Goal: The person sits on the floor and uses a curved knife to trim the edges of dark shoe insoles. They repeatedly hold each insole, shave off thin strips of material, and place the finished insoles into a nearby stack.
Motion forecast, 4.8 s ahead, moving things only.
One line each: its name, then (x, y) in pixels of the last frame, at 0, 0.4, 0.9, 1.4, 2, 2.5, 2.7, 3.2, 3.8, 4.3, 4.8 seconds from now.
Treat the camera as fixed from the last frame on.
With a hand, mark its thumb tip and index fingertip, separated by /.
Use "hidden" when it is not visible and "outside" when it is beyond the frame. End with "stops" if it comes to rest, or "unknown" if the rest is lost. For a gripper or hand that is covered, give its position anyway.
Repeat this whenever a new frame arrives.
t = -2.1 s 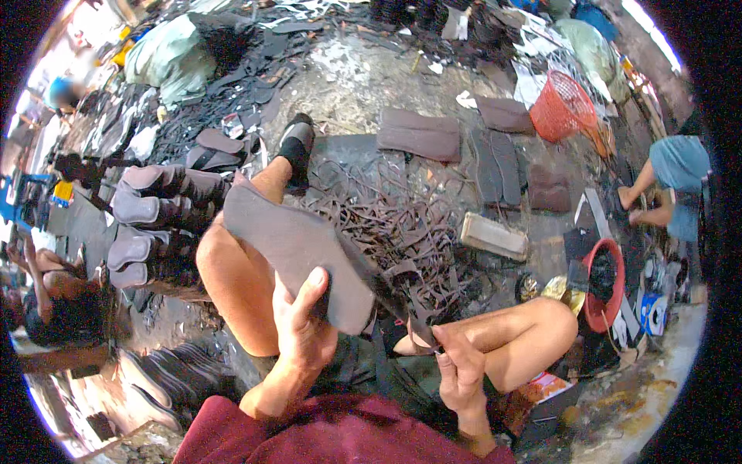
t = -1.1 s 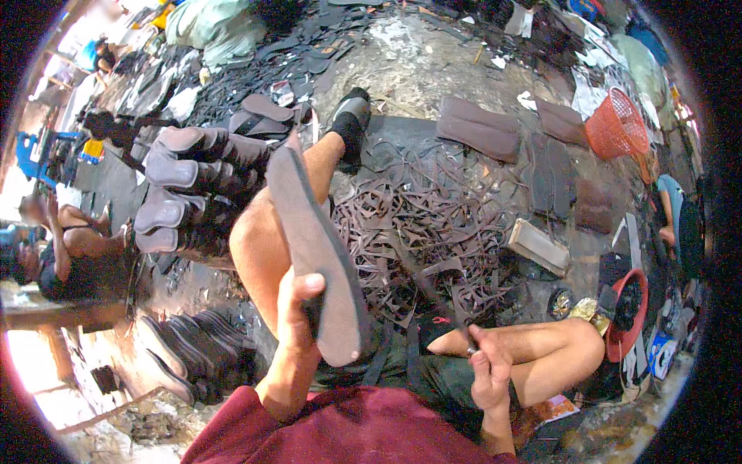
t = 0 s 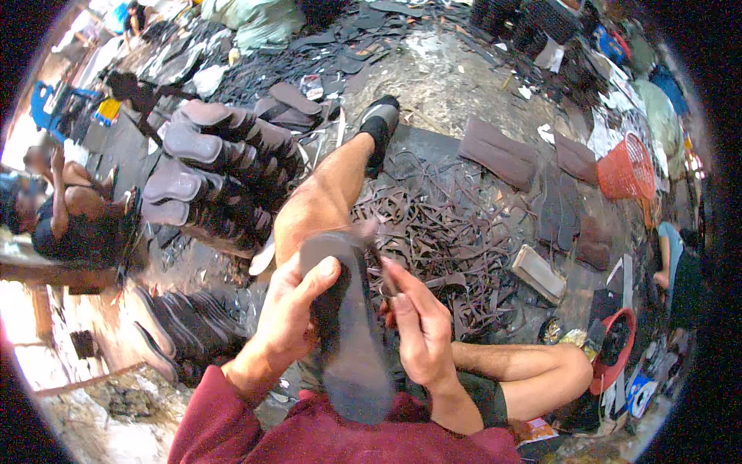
curved knife with wooden handle: (380, 267) (382, 335) (352, 279) (433, 200) (453, 328) (389, 280) (407, 323) (454, 186) (542, 180) (552, 266) (544, 270)
dark insole with brown covering: (348, 325) (333, 353) (336, 370) (339, 338) (355, 223) (335, 240) (331, 246) (363, 258) (428, 205) (376, 133) (331, 79)
left hand: (327, 272)/(343, 252) (316, 278)/(337, 262) (364, 314)/(374, 297) (352, 307)/(377, 281) (422, 248)/(430, 250) (374, 291)/(378, 283) (360, 293)/(367, 283) (362, 283)/(416, 281) (419, 284)/(421, 264) (478, 165)/(465, 147) (480, 165)/(499, 149)
right hand: (394, 298)/(386, 262) (419, 366)/(413, 345) (431, 295)/(412, 246) (487, 299)/(474, 261) (469, 379)/(476, 357) (445, 346)/(440, 321) (449, 364)/(445, 344) (447, 218)/(453, 192) (520, 207)/(518, 195) (525, 287)/(532, 279) (516, 285)/(518, 281)

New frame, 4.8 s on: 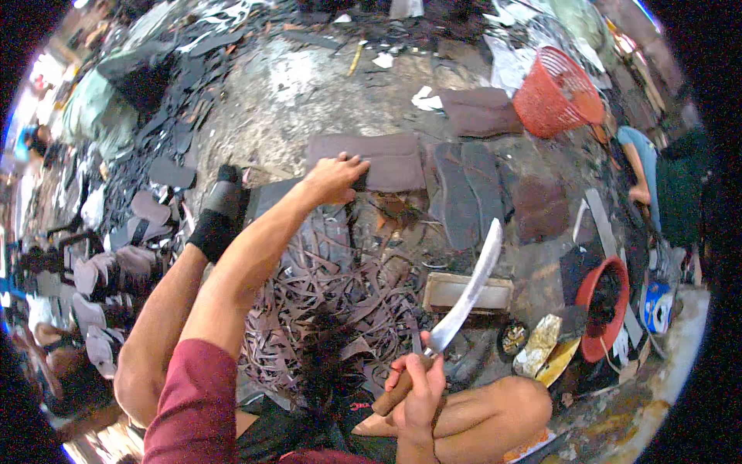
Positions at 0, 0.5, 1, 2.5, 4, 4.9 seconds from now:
curved knife with wooden handle: (456, 313) (372, 385) (314, 423) (154, 300) (468, 372) (348, 382)
white-speckled dark insole with brown covering: (369, 176) (191, 298) (188, 392) (192, 391) (332, 441) (271, 438)
dark insole with brown covering: (366, 148) (257, 263) (232, 358) (265, 342) (324, 322) (324, 322)
left hand: (346, 191)/(364, 158) (209, 311)/(199, 276) (199, 403)/(197, 378) (217, 420)/(218, 389) (290, 459)/(300, 451) (195, 390)/(241, 372)
right hand: (410, 355)/(423, 335) (375, 435)/(379, 405) (359, 461)/(354, 444) (218, 349)/(230, 306) (346, 410)/(395, 349) (289, 429)/(294, 406)

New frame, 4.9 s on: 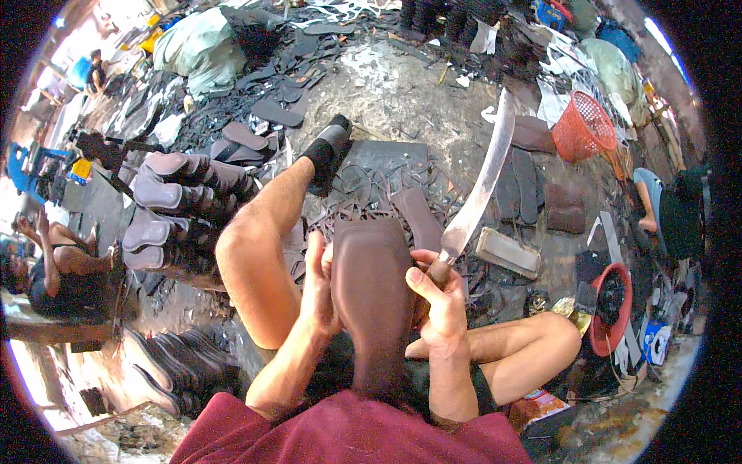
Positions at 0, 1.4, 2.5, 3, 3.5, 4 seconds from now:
curved knife with wooden handle: (470, 215) (315, 294) (426, 298) (365, 288) (285, 201) (313, 309)
white-speckled dark insole with brown covering: (373, 296) (266, 334) (320, 242) (326, 271) (314, 280) (289, 355)
left hand: (311, 238)/(357, 235) (269, 288)/(281, 276) (325, 220)/(325, 212) (344, 280)/(334, 260) (347, 311)/(338, 284) (250, 263)/(276, 266)
right hand: (403, 276)/(409, 257) (376, 324)/(358, 296) (448, 342)/(455, 301) (424, 338)/(434, 291) (343, 254)/(334, 220) (360, 345)/(351, 316)

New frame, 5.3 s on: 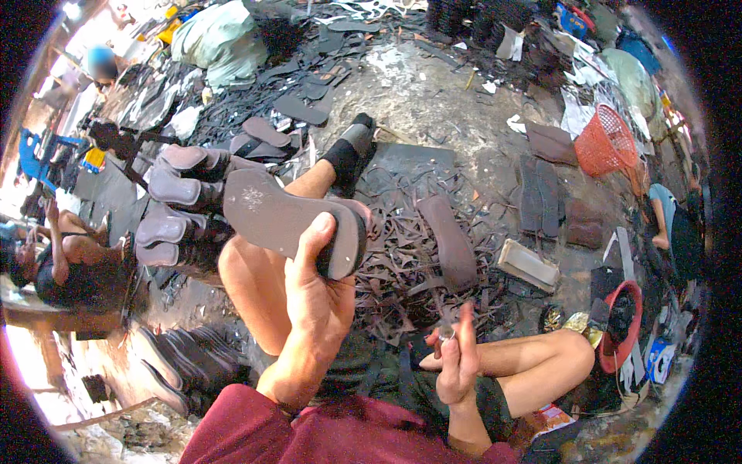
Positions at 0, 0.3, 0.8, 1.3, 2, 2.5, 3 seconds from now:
curved knife with wooden handle: (441, 316) (416, 306) (347, 310) (495, 251) (483, 256) (509, 247) (547, 217)
white-speckled dark insole with brown covering: (292, 223) (332, 235) (315, 275) (137, 278) (147, 362) stops
dark insole with brown covering: (448, 241) (448, 241) (448, 241) (448, 241) (445, 230) (399, 248) (457, 277)
left hand: (328, 221)/(334, 211) (364, 233)/(370, 227) (358, 329)/(354, 309) (176, 315)/(143, 304) (163, 347)/(142, 351) (427, 274)/(401, 230) (446, 312)/(437, 264)
right hand: (446, 339)/(455, 304) (444, 360)/(448, 337) (414, 346)/(404, 321) (489, 225)/(490, 231) (461, 264)/(481, 253) (438, 305)/(458, 305) (473, 260)/(488, 257)

